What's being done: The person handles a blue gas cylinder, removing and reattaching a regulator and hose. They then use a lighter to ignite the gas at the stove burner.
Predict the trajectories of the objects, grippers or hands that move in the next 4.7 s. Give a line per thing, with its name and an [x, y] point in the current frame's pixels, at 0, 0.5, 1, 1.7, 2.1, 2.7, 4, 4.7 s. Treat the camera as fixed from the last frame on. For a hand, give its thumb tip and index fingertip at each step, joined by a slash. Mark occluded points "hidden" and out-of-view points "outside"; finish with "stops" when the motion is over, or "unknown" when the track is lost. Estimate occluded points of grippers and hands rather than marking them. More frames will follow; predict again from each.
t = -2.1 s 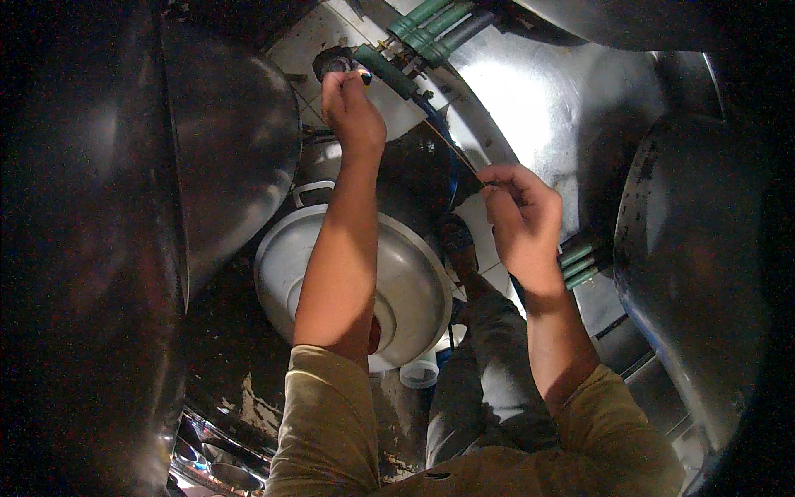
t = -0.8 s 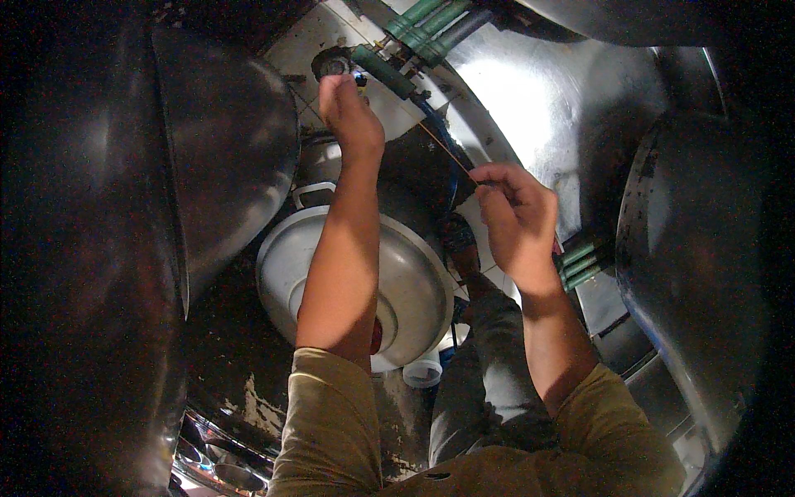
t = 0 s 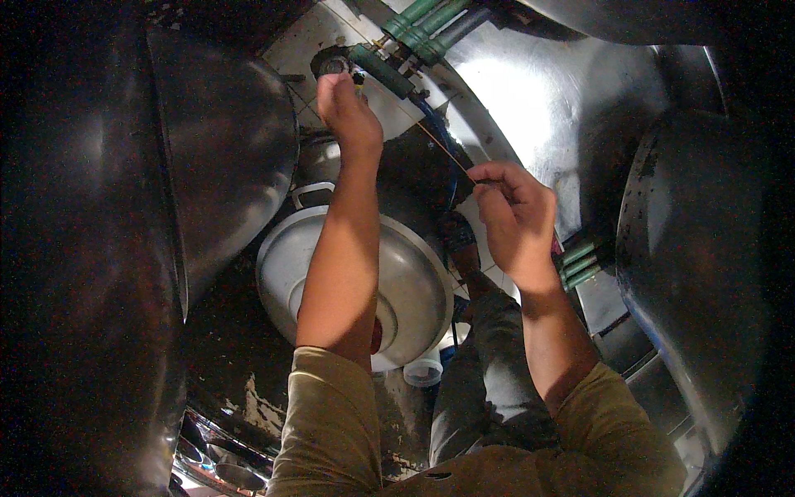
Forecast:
yellow lighter: [358, 82] [358, 84] [357, 83] [356, 84] [355, 85] [353, 89] [365, 81] [421, 88]
thin wooden stick: [424, 129] [425, 130] [425, 129] [422, 130] [421, 130] [419, 131] [433, 120] [480, 58]
left hand: [343, 78]/[353, 84] [342, 78]/[353, 84] [342, 77]/[354, 82] [340, 78]/[352, 80] [339, 79]/[350, 82] [336, 83]/[349, 86] [344, 69]/[358, 74] [435, 87]/[412, 80]
right hand: [485, 188]/[477, 178] [485, 188]/[477, 178] [485, 186]/[478, 178] [484, 187]/[476, 177] [482, 185]/[473, 177] [479, 188]/[472, 178] [487, 177]/[481, 166] [518, 122]/[509, 119]

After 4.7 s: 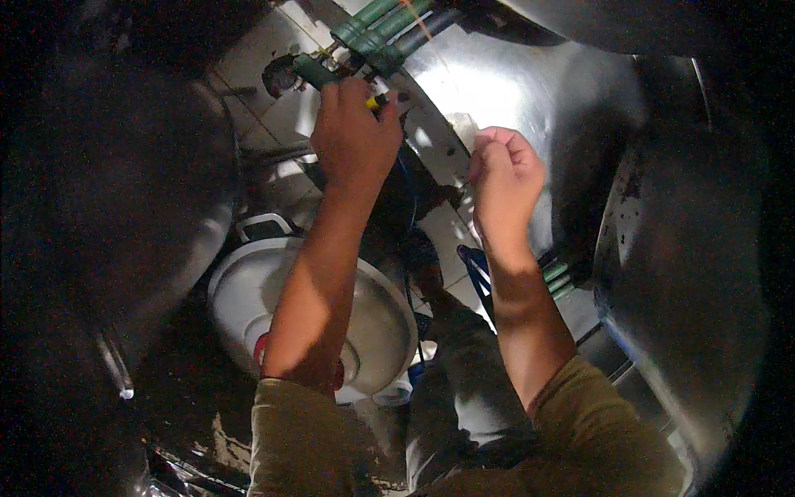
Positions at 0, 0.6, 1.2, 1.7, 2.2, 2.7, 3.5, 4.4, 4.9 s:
yellow lighter: [375, 102] [378, 81] [383, 64] [386, 64] [380, 72] [370, 70] hidden [391, 428] [431, 427]
thin wooden stick: [445, 66] [463, 61] [478, 54] [479, 37] [485, 26] [482, 28] [493, 28] [523, 259] [547, 255]
left hand: [392, 100]/[366, 93] [385, 86]/[358, 76] [387, 75]/[359, 63] [373, 77]/[362, 71] [361, 88]/[359, 75] [351, 84]/[353, 74] [333, 139]/[329, 120] [402, 428]/[396, 420] [440, 429]/[436, 421]
right hand: [487, 139]/[476, 136] [475, 92]/[471, 93] [483, 68]/[481, 75] [474, 44]/[475, 48] [479, 33]/[481, 34] [479, 37]/[479, 39] [487, 34]/[490, 39] [516, 260]/[520, 265] [542, 259]/[540, 254]

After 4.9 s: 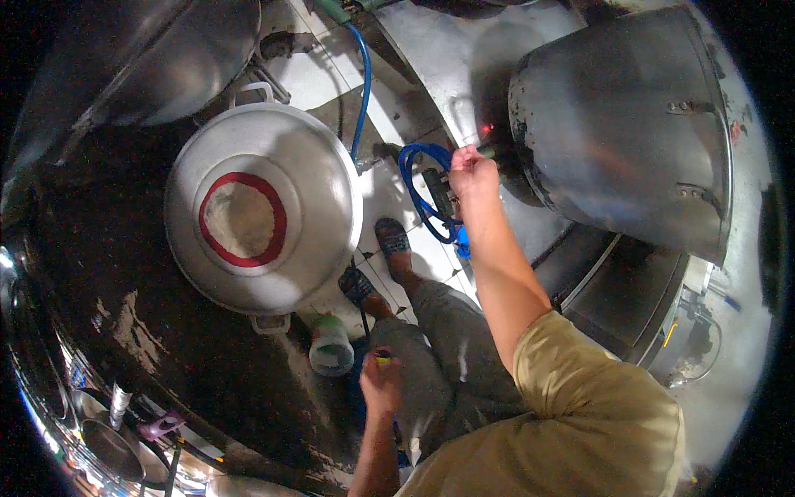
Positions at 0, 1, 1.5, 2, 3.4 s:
yellow lighter: [383, 360] [347, 336] [369, 375] [396, 421] [438, 411]
left hand: [393, 360]/[387, 354] [360, 339]/[340, 326] [341, 393]/[327, 386] [406, 417]/[396, 414] [449, 414]/[440, 404]
right hand: [475, 151]/[472, 145] [681, 359]/[676, 359] [614, 359]/[612, 355] [605, 329]/[602, 327] [545, 227]/[542, 227]

